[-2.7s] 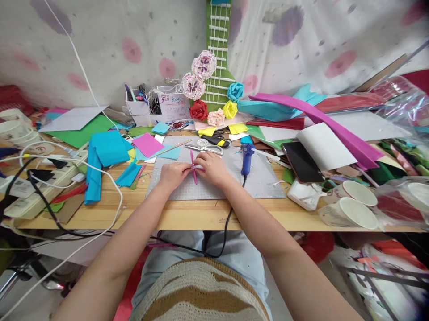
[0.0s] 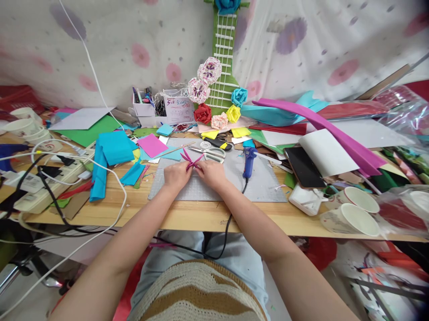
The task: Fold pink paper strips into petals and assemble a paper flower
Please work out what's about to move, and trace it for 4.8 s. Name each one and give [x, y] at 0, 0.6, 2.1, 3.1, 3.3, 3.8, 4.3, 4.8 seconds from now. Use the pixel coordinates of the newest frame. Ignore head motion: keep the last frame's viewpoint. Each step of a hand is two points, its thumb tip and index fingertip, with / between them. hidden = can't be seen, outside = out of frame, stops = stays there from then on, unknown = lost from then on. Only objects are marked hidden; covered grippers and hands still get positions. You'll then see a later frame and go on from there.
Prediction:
pink folded paper flower: [192, 163] [195, 166] [197, 171] [195, 170] [194, 170] [196, 171] [195, 168] [196, 166]
left hand: [191, 166]/[188, 166] [192, 168]/[192, 167] [194, 171]/[193, 170] [195, 174]/[192, 175] [195, 173]/[193, 173] [193, 173]/[191, 172] [190, 170]/[190, 165] [185, 169]/[187, 165]
right hand: [196, 168]/[196, 167] [199, 170]/[197, 157] [199, 170]/[198, 170] [196, 172]/[198, 175] [197, 172]/[198, 172] [198, 171]/[199, 172] [202, 167]/[201, 166] [206, 166]/[203, 165]

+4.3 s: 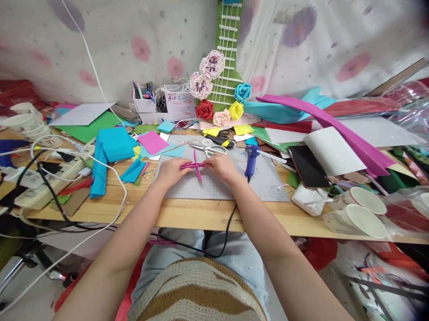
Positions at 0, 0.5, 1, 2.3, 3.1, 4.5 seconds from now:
thin wooden stick: [173, 149] [173, 149] [173, 149] [181, 143] hidden [217, 166]
left hand: [191, 168]/[191, 163] [186, 166]/[188, 163] [179, 164]/[180, 151] [169, 137]/[168, 137] [190, 175]/[196, 167] [187, 172]/[194, 169]
right hand: [204, 165]/[203, 164] [207, 164]/[205, 163] [212, 161]/[208, 158] [215, 150]/[216, 140] [200, 163]/[196, 160] [197, 171]/[192, 170]

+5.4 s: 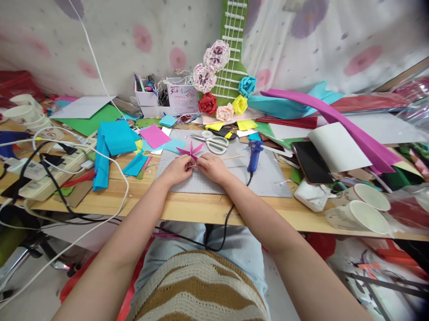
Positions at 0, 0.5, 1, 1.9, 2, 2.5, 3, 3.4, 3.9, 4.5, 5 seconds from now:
pink folded paper flower: [191, 154] [190, 154] [191, 154] [198, 158] [198, 158] [195, 158] [198, 155] [200, 157] [199, 156] stops
thin wooden stick: [222, 160] [221, 161] [223, 161] [227, 164] [227, 164] [226, 162] [226, 165] [225, 169] [224, 165] stops
left hand: [190, 169]/[193, 167] [190, 169]/[192, 166] [188, 168]/[192, 159] [196, 157]/[194, 159] [196, 158]/[195, 160] [191, 157]/[192, 160] [195, 157]/[198, 159] [182, 166]/[190, 156] [193, 170]/[198, 159] [198, 166]/[199, 164] [194, 165]/[197, 165]
right hand: [196, 166]/[197, 168] [193, 167]/[195, 167] [197, 163]/[199, 165] [198, 161]/[197, 158] [198, 159]/[198, 159] [197, 161]/[200, 163] [197, 162]/[203, 159] [199, 161]/[198, 162] [201, 164]/[200, 162] [201, 164]/[199, 164] [198, 166]/[197, 166]

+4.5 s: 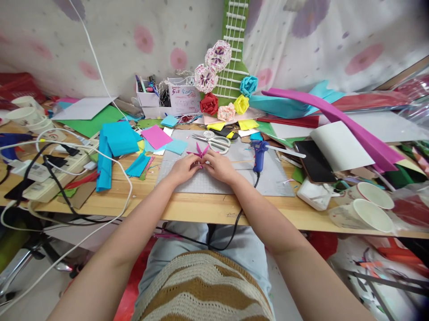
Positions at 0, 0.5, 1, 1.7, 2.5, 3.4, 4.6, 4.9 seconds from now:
thin wooden stick: [227, 162] [226, 164] [226, 164] [228, 171] stops
left hand: [200, 166]/[201, 164] [197, 165]/[200, 165] [197, 163]/[200, 163] [198, 162]/[201, 157] [198, 162]/[202, 157] [197, 162]/[202, 154] stops

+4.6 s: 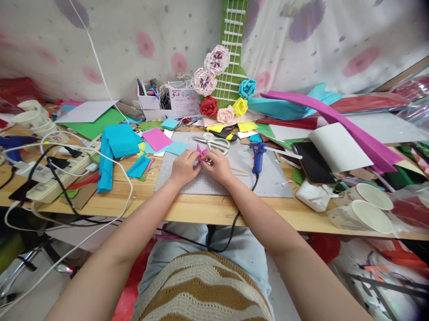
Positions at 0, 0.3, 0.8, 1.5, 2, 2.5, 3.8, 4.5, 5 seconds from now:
thin wooden stick: [227, 172] [227, 172] [227, 164] [226, 160] [223, 161] [220, 159] stops
left hand: [198, 163]/[201, 156] [199, 161]/[200, 155] [197, 161]/[198, 155] [195, 166]/[198, 162] [196, 167]/[198, 159] [193, 165]/[194, 156] stops
right hand: [203, 160]/[202, 162] [202, 159]/[201, 161] [202, 159]/[200, 160] [202, 165]/[199, 166] [205, 166]/[198, 166] [202, 162]/[198, 163] [196, 163]/[193, 164] stops

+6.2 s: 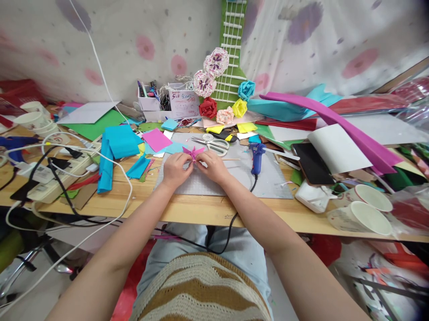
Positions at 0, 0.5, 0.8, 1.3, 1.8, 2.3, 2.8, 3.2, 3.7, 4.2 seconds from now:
thin wooden stick: [219, 160] [219, 160] [219, 161] [218, 165] [216, 165] [213, 165] [211, 164] [208, 163] [213, 160] [215, 159]
left hand: [191, 162]/[192, 162] [192, 164]/[193, 163] [192, 163]/[193, 163] [195, 167]/[193, 168] [194, 164]/[193, 164] [192, 165]/[192, 159] [191, 163]/[184, 153] [192, 165]/[186, 153] [190, 162]/[181, 150] [190, 161]/[186, 154]

